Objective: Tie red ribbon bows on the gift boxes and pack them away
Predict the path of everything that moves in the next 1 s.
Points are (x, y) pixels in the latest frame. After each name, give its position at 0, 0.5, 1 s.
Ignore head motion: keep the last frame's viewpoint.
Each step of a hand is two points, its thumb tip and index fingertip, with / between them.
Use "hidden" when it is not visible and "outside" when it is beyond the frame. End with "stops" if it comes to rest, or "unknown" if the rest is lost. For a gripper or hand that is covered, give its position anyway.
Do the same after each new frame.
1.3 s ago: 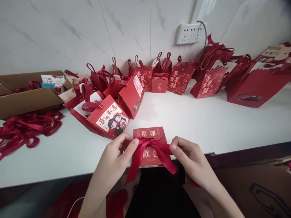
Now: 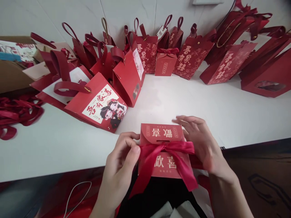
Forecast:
red gift box with ribbon bow: (163, 151) (175, 161) (192, 193)
left hand: (137, 144)/(135, 156) (169, 178)/(180, 188) (187, 206)/outside
right hand: (194, 163)/(182, 124) (166, 173)/(204, 128) (174, 197)/(221, 142)

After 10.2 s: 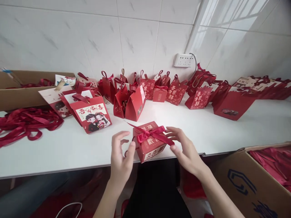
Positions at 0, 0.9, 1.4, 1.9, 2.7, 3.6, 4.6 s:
red gift box with ribbon bow: (149, 142) (159, 147) (153, 145) (153, 152) (142, 144) (143, 151) (149, 156)
right hand: (167, 143)/(164, 131) (192, 125)/(201, 138) (192, 80)/(183, 88) (185, 73)/(174, 77) (167, 129)/(171, 140) (158, 153)/(163, 151) (145, 136)/(144, 134)

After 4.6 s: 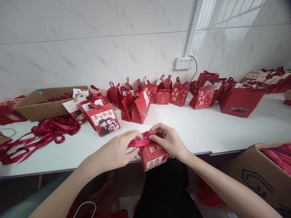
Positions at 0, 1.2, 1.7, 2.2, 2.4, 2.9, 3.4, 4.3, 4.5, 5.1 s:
left hand: (137, 147)/(141, 143) (145, 134)/(146, 134) (151, 135)/(152, 139) (152, 134)/(153, 143) (149, 133)/(152, 141) (149, 134)/(153, 142) (148, 134)/(153, 143) (148, 134)/(152, 143) (146, 138)/(149, 143) (144, 145)/(146, 150)
right hand: (149, 135)/(149, 133) (149, 135)/(155, 134) (153, 135)/(155, 135) (155, 133)/(154, 135) (158, 135)/(157, 137) (156, 140)/(151, 143) (154, 140)/(156, 143) (158, 141)/(156, 143) (162, 141)/(160, 144) (172, 139)/(167, 145)

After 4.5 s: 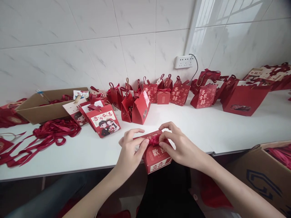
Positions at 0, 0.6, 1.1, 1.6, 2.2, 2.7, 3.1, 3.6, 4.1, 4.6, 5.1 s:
left hand: (146, 139)/(150, 145) (145, 147)/(146, 152) (146, 145)/(146, 154) (146, 145)/(145, 156) (146, 145)/(145, 155) (145, 143)/(143, 155) (144, 144)/(142, 155) (143, 144)/(140, 152) (156, 138)/(158, 139) (154, 141)/(163, 138) (139, 136)/(142, 134)
right hand: (163, 142)/(161, 145) (173, 140)/(168, 146) (169, 141)/(168, 148) (175, 146)/(167, 150) (165, 140)/(172, 151) (171, 136)/(175, 148) (173, 137)/(176, 148) (173, 136)/(175, 148) (165, 131)/(165, 134) (158, 123)/(164, 126) (173, 123)/(175, 134)

